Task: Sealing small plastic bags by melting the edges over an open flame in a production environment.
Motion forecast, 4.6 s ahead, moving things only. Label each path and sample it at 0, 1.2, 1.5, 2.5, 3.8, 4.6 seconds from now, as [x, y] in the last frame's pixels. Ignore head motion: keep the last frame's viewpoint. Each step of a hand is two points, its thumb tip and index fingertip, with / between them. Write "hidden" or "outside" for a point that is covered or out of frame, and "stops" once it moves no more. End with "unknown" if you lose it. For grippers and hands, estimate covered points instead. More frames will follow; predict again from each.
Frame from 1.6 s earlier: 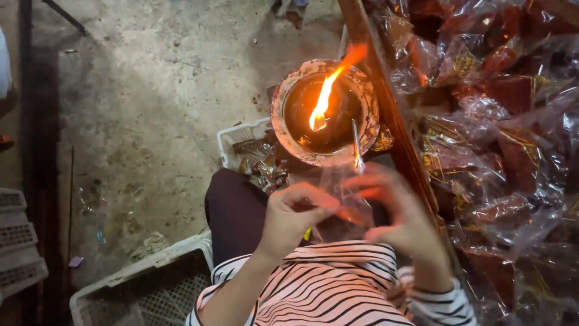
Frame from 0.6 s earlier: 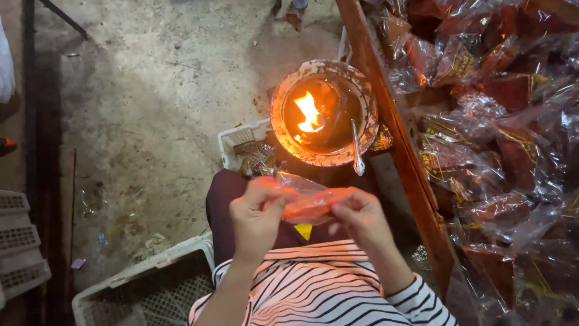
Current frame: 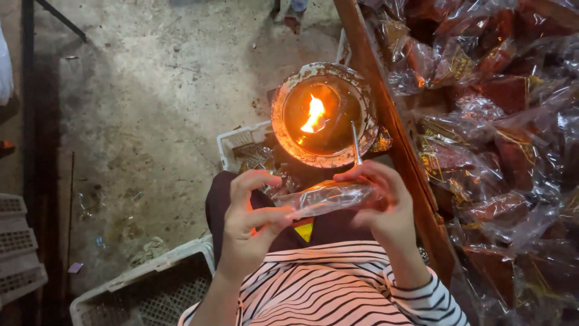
clear bag with brown triangular contents: [326, 198] [332, 195] [347, 210] [324, 159] [297, 217] hidden
left hand: [290, 214]/[295, 216] [321, 214]/[316, 215] [332, 259]/[335, 247] [350, 304]/[344, 303] [269, 204]/[279, 188] [313, 204]/[319, 192]
right hand: [354, 204]/[353, 193] [352, 181]/[368, 188] [351, 182]/[370, 188] [323, 145]/[319, 155] [397, 145]/[407, 135] [539, 113]/[543, 108]

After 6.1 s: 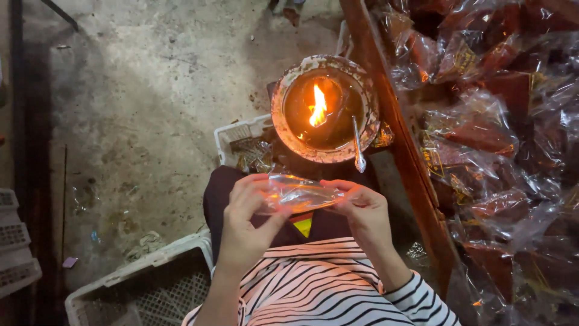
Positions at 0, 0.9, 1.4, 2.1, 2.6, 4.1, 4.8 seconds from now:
clear bag with brown triangular contents: [300, 195] [323, 222] [327, 208] [327, 249] [325, 156] [287, 200] hidden
clear bag with brown triangular contents: [475, 131] [475, 131] [475, 131] [475, 131] [475, 131] [475, 131] [358, 208]
left hand: [290, 210]/[275, 206] [287, 221]/[285, 233] [294, 235]/[282, 225] [336, 265]/[351, 253] [350, 266]/[360, 279] [259, 210]/[278, 204] [351, 224]/[340, 182]
right hand: [335, 201]/[342, 211] [368, 205]/[371, 209] [353, 217]/[362, 209] [339, 255]/[313, 233] [325, 142]/[322, 152] [467, 134]/[485, 106] [394, 205]/[389, 190]

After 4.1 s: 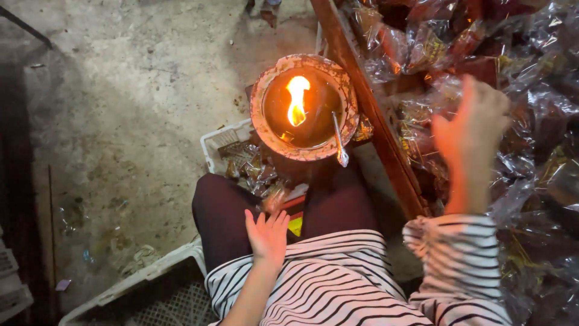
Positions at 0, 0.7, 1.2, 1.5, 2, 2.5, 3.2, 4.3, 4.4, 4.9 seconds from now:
clear bag with brown triangular contents: [448, 122] [337, 199] [289, 184] [299, 173] [280, 217] [300, 213] [284, 202] [295, 213] [303, 212] [322, 214]
left hand: [246, 212]/[266, 204] [334, 216]/[320, 176] [283, 189]/[279, 165] [291, 211]/[285, 166] [261, 197]/[265, 201] [192, 269]/[208, 198] [261, 205]/[253, 209] [275, 230]/[274, 227] [275, 238]/[275, 236] [320, 267]/[327, 245]
right hand: [438, 118]/[452, 89] [372, 192]/[365, 178] [330, 191]/[332, 163] [304, 210]/[317, 164] [297, 238]/[312, 231] [331, 212]/[316, 215] [306, 220]/[310, 201] [331, 223]/[335, 225] [338, 223]/[352, 224] [328, 179]/[344, 180]

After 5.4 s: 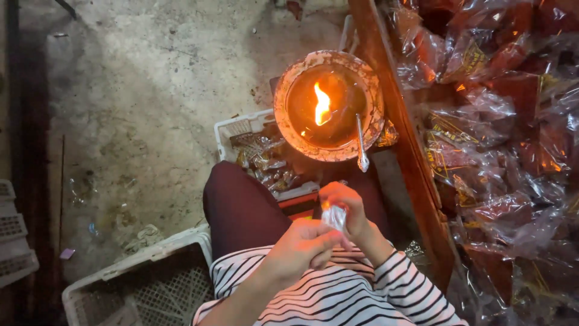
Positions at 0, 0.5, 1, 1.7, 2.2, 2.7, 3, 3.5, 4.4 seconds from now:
clear bag with brown triangular contents: [333, 216] [329, 156] [317, 188] [288, 202] hidden hidden hidden hidden hidden
clear bag with brown triangular contents: [454, 163] [454, 163] [454, 163] [455, 157] [456, 153] [324, 186] [311, 212] [313, 189] [307, 185]
left hand: [339, 247]/[350, 256] [352, 253]/[359, 264] [297, 182]/[323, 176] [266, 204]/[280, 199] [316, 220]/[311, 192] [318, 192]/[313, 162] [293, 174]/[301, 189] [314, 200]/[297, 168] [269, 168]/[261, 172]
right hand: [330, 217]/[328, 206] [323, 136]/[322, 145] [319, 165]/[328, 182] [419, 154]/[416, 139] [437, 182]/[452, 177] [321, 228]/[325, 178] [321, 231]/[311, 196] [319, 218]/[328, 212] [352, 190]/[352, 198]

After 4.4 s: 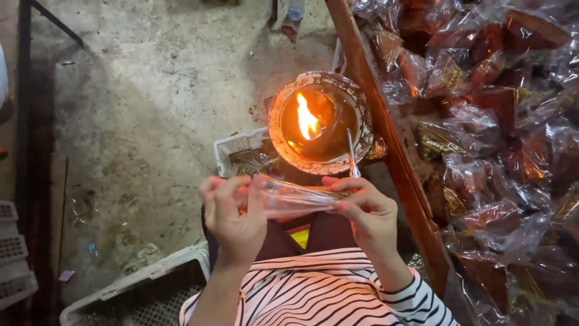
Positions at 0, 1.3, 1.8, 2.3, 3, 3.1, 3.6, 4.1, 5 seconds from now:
clear bag with brown triangular contents: [297, 197] [328, 232] [323, 170] [305, 201] [281, 226] [278, 226] hidden hidden hidden
clear bag with brown triangular contents: [444, 142] [444, 142] [444, 142] [444, 142] [444, 142] [444, 142] [425, 138] [338, 204] [328, 197]
left hand: [261, 182]/[253, 187] [333, 256]/[335, 256] [335, 257]/[338, 259] [283, 189]/[276, 170] [257, 226]/[250, 216] [255, 226]/[251, 218] [230, 223]/[218, 218] [337, 226]/[331, 200] [277, 205]/[283, 214]
right hand: [341, 202]/[341, 210] [326, 240]/[322, 223] [320, 148]/[314, 158] [314, 197]/[322, 211] [439, 126]/[447, 119] [426, 140]/[434, 128] [429, 147]/[438, 128] [368, 214]/[358, 191] [356, 205]/[355, 208]

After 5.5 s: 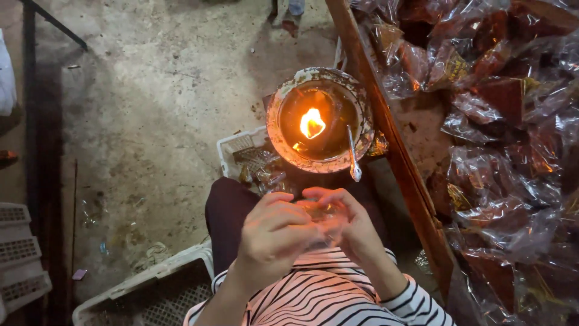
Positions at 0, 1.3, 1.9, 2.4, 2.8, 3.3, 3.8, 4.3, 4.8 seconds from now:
clear bag with brown triangular contents: [321, 220] [300, 226] [322, 236] [336, 218] [326, 243] [323, 165] [304, 186] [305, 215] hidden
left hand: [316, 232]/[319, 233] [282, 230]/[280, 234] [278, 242]/[289, 236] [308, 246]/[296, 239] [341, 267]/[349, 252] [355, 278]/[355, 284] [303, 190]/[311, 182] [290, 213]/[294, 199] [280, 230]/[288, 218]
right hand: [319, 227]/[326, 215] [319, 230]/[321, 215] [344, 242]/[358, 219] [360, 201]/[392, 210] [332, 257]/[318, 227] [321, 145]/[318, 154] [320, 177]/[327, 190] [353, 164]/[362, 155] [493, 91]/[492, 94]

